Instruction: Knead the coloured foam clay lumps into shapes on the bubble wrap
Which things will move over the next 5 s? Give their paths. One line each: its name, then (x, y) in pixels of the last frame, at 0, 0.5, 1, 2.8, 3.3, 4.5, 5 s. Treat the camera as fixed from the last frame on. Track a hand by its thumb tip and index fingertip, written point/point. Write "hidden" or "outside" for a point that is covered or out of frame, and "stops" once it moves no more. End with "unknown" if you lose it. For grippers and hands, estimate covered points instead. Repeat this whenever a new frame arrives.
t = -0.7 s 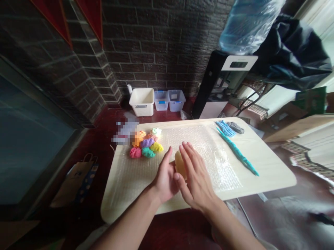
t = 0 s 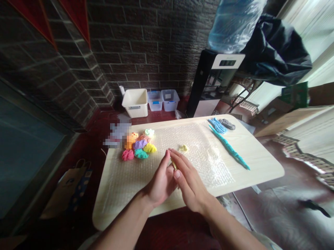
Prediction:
large pale yellow clay disc: (174, 166) (167, 172) hidden (142, 168) hidden (145, 159) (144, 161)
left hand: (169, 150)/(194, 157) (164, 147)/(185, 153) unknown

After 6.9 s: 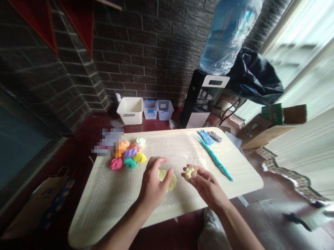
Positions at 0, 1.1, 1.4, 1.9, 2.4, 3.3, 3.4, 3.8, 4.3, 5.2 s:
small pale yellow clay piece: (189, 172) (180, 176) (181, 176) (179, 176) (177, 172) (176, 174) (177, 174) (178, 174) (177, 177) (177, 173)
left hand: (171, 169)/(169, 162) (181, 183)/(179, 176) (184, 180)/(182, 179) (179, 174)/(180, 180) (182, 176)/(179, 176) (177, 170)/(176, 170) (177, 170)/(176, 172) (178, 173)/(176, 172) (177, 170)/(174, 170) (182, 177)/(178, 172)
right hand: (193, 172)/(188, 166) (179, 182)/(178, 181) (180, 180)/(177, 181) (177, 181)/(177, 177) (180, 174)/(179, 174) (178, 176)/(177, 176) (178, 175)/(177, 172) (176, 178)/(176, 174) (179, 176)/(178, 172) (181, 173)/(179, 174)

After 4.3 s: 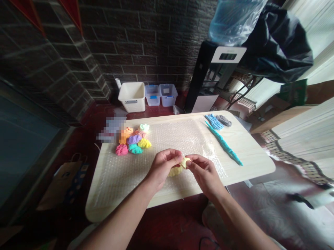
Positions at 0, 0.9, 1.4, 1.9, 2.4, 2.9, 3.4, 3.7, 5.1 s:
left hand: (185, 156)/(181, 155) (190, 163)/(186, 157) (186, 165)/(186, 166) (191, 164)/(188, 171) (187, 160)/(186, 163) (188, 160)/(182, 154) (184, 162)/(185, 161) (188, 161)/(185, 158) (181, 155)/(183, 154)
right hand: (187, 162)/(186, 158) (189, 159)/(187, 160) (186, 161)/(185, 165) (187, 163)/(185, 162) (188, 160)/(186, 161) (188, 158)/(186, 158) (184, 164)/(183, 164) (187, 161)/(184, 163) (182, 163)/(184, 155)

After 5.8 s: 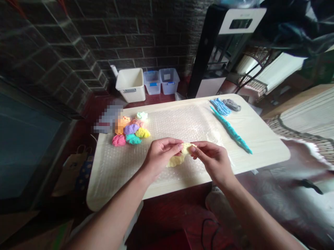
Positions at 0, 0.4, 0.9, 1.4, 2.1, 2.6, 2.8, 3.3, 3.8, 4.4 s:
small pale yellow clay piece: (186, 148) (187, 149) (187, 149) (186, 151) (181, 150) (179, 150) (178, 149) (179, 145) (180, 153) (181, 150)
left hand: (185, 145)/(184, 144) (187, 148)/(185, 145) (188, 151)/(186, 147) (188, 152)/(188, 152) (184, 140)/(180, 143) (182, 141)/(176, 144) (181, 142)/(176, 143) (182, 143)/(182, 145) (181, 144)/(181, 148) (183, 144)/(181, 147)
right hand: (190, 148)/(189, 146) (194, 151)/(190, 141) (186, 152)/(186, 153) (187, 152)/(187, 151) (182, 143)/(180, 145) (179, 141)/(177, 144) (179, 141)/(177, 144) (179, 145)/(180, 144) (177, 147)/(179, 149) (181, 143)/(182, 147)

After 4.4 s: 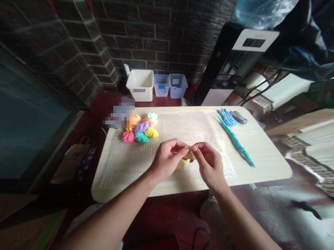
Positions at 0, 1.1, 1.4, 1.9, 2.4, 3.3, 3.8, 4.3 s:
right hand: (192, 146)/(191, 151) (188, 150)/(189, 151) (194, 146)/(193, 149) (190, 150)/(189, 151) (190, 149)/(190, 152) (187, 154)/(186, 152) stops

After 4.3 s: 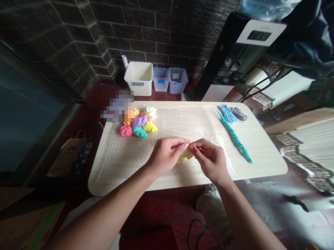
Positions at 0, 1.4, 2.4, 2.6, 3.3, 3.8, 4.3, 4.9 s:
left hand: (189, 145)/(191, 143) (188, 144)/(189, 145) (190, 142)/(187, 144) (191, 143)/(186, 147) (190, 143)/(188, 148) (194, 147)/(189, 151) (191, 145)/(188, 147) (190, 145)/(191, 145)
right hand: (188, 147)/(188, 148) (189, 145)/(188, 144) (190, 144)/(189, 146) (190, 144)/(189, 140) (189, 145)/(187, 146) (190, 144)/(189, 142) (188, 145)/(187, 142) (188, 147)/(187, 150)

